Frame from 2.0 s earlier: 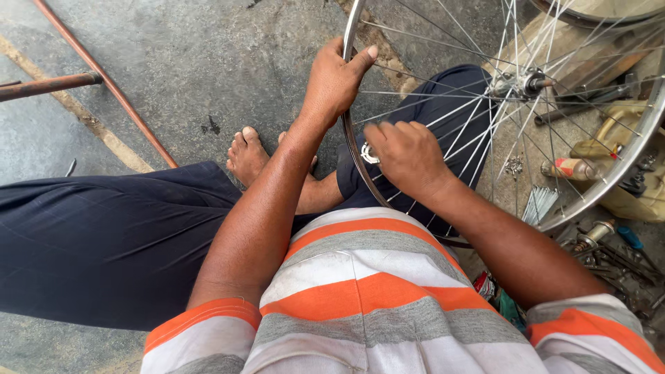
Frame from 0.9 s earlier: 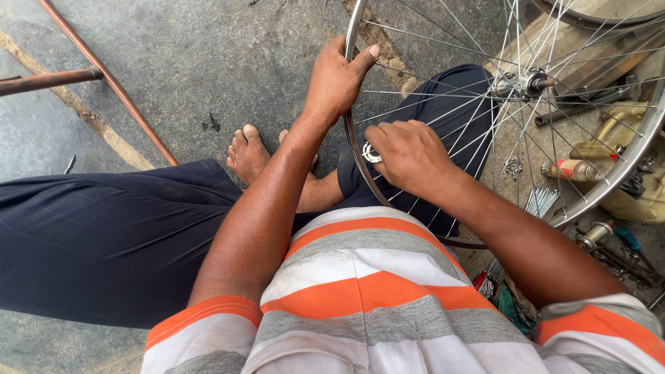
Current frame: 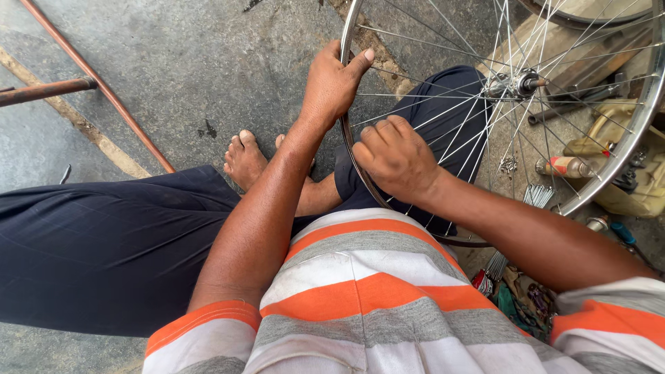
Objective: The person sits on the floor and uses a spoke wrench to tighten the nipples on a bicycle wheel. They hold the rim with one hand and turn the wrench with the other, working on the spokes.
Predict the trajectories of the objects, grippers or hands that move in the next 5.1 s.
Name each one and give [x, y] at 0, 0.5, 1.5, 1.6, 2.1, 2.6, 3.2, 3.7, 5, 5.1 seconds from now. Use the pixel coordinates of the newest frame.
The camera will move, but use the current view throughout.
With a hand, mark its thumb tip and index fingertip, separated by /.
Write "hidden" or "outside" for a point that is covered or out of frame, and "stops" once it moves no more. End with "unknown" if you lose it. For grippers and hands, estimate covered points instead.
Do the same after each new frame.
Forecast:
right hand: [368, 150]/[371, 148] [377, 151]/[374, 137] [374, 166]/[373, 145] [374, 155]/[372, 134] [373, 164]/[374, 147] [383, 184]/[382, 177] [369, 155]/[365, 143] [366, 158]/[366, 150] [375, 171]/[377, 151] [370, 164]/[368, 145]

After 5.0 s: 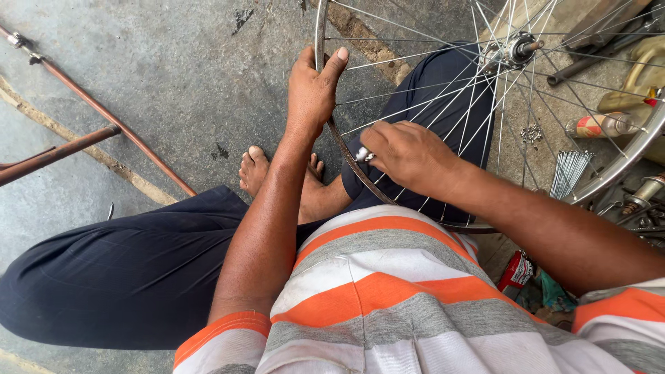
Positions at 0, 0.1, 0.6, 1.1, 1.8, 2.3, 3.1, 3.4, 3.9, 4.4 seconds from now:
round metal spoke wrench: [364, 155] [364, 160] [377, 153] [391, 145] [373, 157] [361, 164] hidden hidden [355, 146] [356, 146]
left hand: [346, 50]/[333, 58] [346, 51]/[334, 63] [328, 42]/[330, 65] [343, 48]/[332, 63] [344, 49]/[333, 62] [343, 51]/[331, 64] [335, 50]/[332, 71] [338, 50]/[329, 71] [340, 51]/[332, 72] [343, 53]/[335, 77]
right hand: [372, 165]/[368, 145] [368, 158]/[361, 140] [382, 184]/[380, 179] [393, 150]/[394, 138] [364, 164]/[366, 160] [371, 158]/[372, 153] [371, 167]/[373, 164] [367, 149]/[371, 146] [351, 137]/[358, 132] [362, 161]/[364, 142]

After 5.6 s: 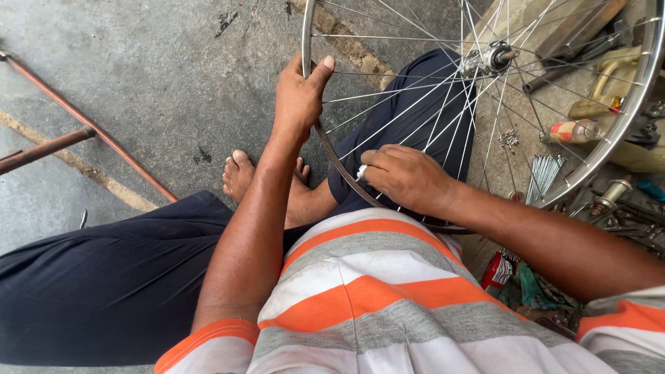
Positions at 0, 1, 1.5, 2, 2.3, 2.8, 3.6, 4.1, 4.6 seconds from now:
silver spoked bicycle wheel: [486, 59] [491, 59] [488, 52] [490, 50] [492, 49] [494, 47] [493, 49] stops
round metal spoke wrench: [363, 172] [354, 148] stops
right hand: [373, 175]/[370, 170] [356, 142]/[354, 132] [358, 144]/[350, 133] [359, 156]/[351, 139] [359, 138]/[348, 123] [358, 141]/[351, 131] [357, 152]/[348, 128] [354, 162]/[346, 141] [358, 150]/[351, 140]

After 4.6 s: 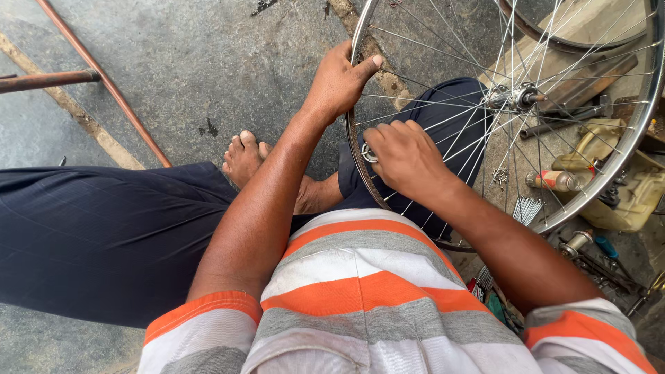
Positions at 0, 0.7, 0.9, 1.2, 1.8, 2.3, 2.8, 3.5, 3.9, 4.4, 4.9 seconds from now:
round metal spoke wrench: [369, 153] [369, 153] [374, 166] [390, 154] [369, 155] [370, 157] [370, 159] [368, 163] [371, 167] [374, 173] [368, 155]
left hand: [382, 60]/[366, 66] [383, 61]/[366, 68] [377, 50]/[359, 64] [371, 51]/[356, 66] [372, 52]/[356, 66] [374, 53]/[356, 66] [375, 56]/[353, 71] [376, 55]/[354, 72] [370, 46]/[352, 67] [372, 48]/[354, 66] [374, 51]/[353, 70]
right hand: [374, 157]/[371, 145] [376, 171]/[377, 151] [379, 179]/[381, 173] [398, 172]/[396, 164] [375, 156]/[371, 144] [372, 169]/[376, 153] [375, 176]/[376, 151] [372, 174]/[367, 150] [373, 171]/[372, 164] [384, 165]/[386, 160] [366, 150]/[369, 147]

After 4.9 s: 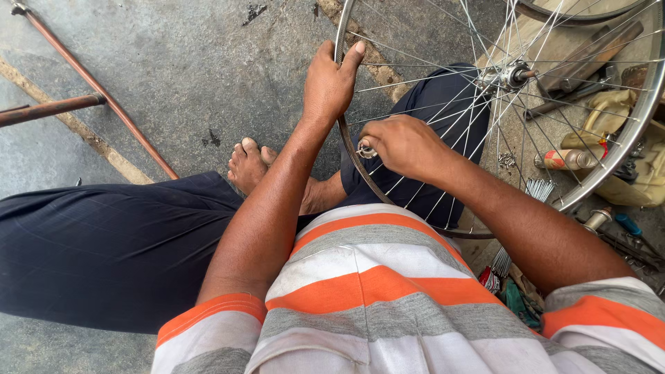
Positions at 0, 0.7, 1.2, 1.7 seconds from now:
round metal spoke wrench: [367, 149] [369, 150] [366, 150] [377, 132]
left hand: [362, 44]/[345, 65] [364, 47]/[345, 68] [361, 49]/[352, 74] [362, 49]/[349, 84]
right hand: [364, 144]/[368, 141] [370, 166]/[371, 144] [374, 162]/[373, 154] [376, 139]/[376, 127]

